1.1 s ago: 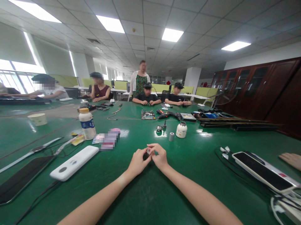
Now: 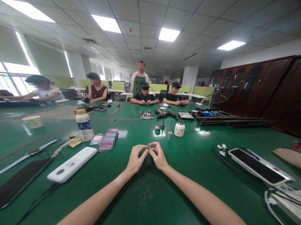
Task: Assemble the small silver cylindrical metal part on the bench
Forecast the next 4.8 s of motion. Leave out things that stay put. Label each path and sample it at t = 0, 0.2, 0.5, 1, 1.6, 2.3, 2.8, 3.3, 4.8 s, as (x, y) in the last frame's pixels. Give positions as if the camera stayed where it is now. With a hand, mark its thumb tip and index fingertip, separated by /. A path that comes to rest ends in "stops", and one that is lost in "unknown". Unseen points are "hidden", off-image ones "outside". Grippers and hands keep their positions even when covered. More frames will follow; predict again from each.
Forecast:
left hand: (147, 150)/(149, 148) (148, 150)/(149, 149) (147, 150)/(149, 149) (139, 149)/(139, 149) (146, 149)/(146, 147) (147, 150)/(148, 149) (146, 150)/(148, 148) (141, 147)/(140, 148) (141, 148)/(140, 145)
right hand: (149, 151)/(149, 146) (145, 157)/(144, 150) (144, 156)/(142, 150) (143, 158)/(145, 154) stops

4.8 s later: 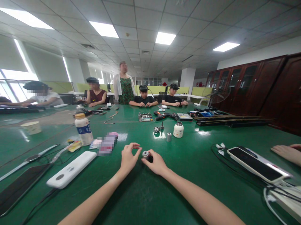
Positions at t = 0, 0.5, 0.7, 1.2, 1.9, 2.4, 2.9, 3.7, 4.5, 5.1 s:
left hand: (140, 150)/(140, 147) (142, 151)/(142, 149) (145, 150)/(144, 150) (147, 153)/(146, 150) (139, 154)/(138, 153) (147, 152)/(145, 150) (146, 153)/(145, 149) (137, 153)/(136, 152) (144, 153)/(145, 146) (142, 147)/(140, 144)

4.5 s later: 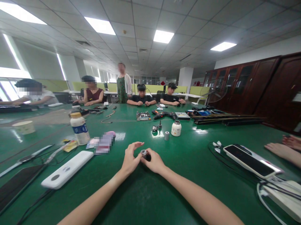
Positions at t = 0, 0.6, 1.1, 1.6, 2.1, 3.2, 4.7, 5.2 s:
left hand: (142, 152)/(142, 144) (140, 146)/(137, 143) (140, 148)/(138, 145) (140, 152)/(144, 146) (144, 151)/(144, 146) (144, 150)/(142, 148) (143, 150)/(141, 147) (138, 145)/(135, 144)

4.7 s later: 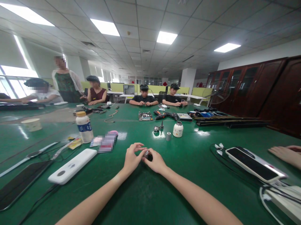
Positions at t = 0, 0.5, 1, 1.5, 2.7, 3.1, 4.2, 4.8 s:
left hand: (145, 150)/(143, 147) (140, 145)/(137, 144) (141, 147)/(140, 144) (141, 148)/(140, 147) (143, 148)/(140, 145) (144, 149)/(142, 146) (143, 149)/(140, 148) (137, 150)/(136, 149)

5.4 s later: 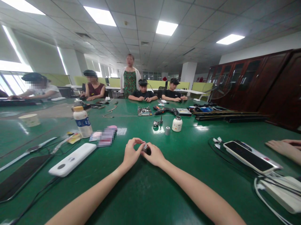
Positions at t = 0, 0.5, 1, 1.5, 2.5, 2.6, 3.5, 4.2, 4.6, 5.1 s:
left hand: (144, 144)/(142, 142) (143, 143)/(140, 143) (144, 144)/(142, 141) (137, 146)/(136, 144) (145, 145)/(143, 142) (145, 145)/(143, 142) (138, 143)/(136, 141) (144, 145)/(142, 145) stops

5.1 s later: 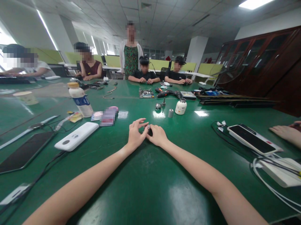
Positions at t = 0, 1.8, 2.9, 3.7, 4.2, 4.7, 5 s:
left hand: (147, 127)/(146, 121) (140, 124)/(137, 122) (146, 125)/(145, 122) (146, 124)/(146, 122) (139, 127)/(136, 119) (146, 125)/(145, 120) (146, 125)/(145, 121)

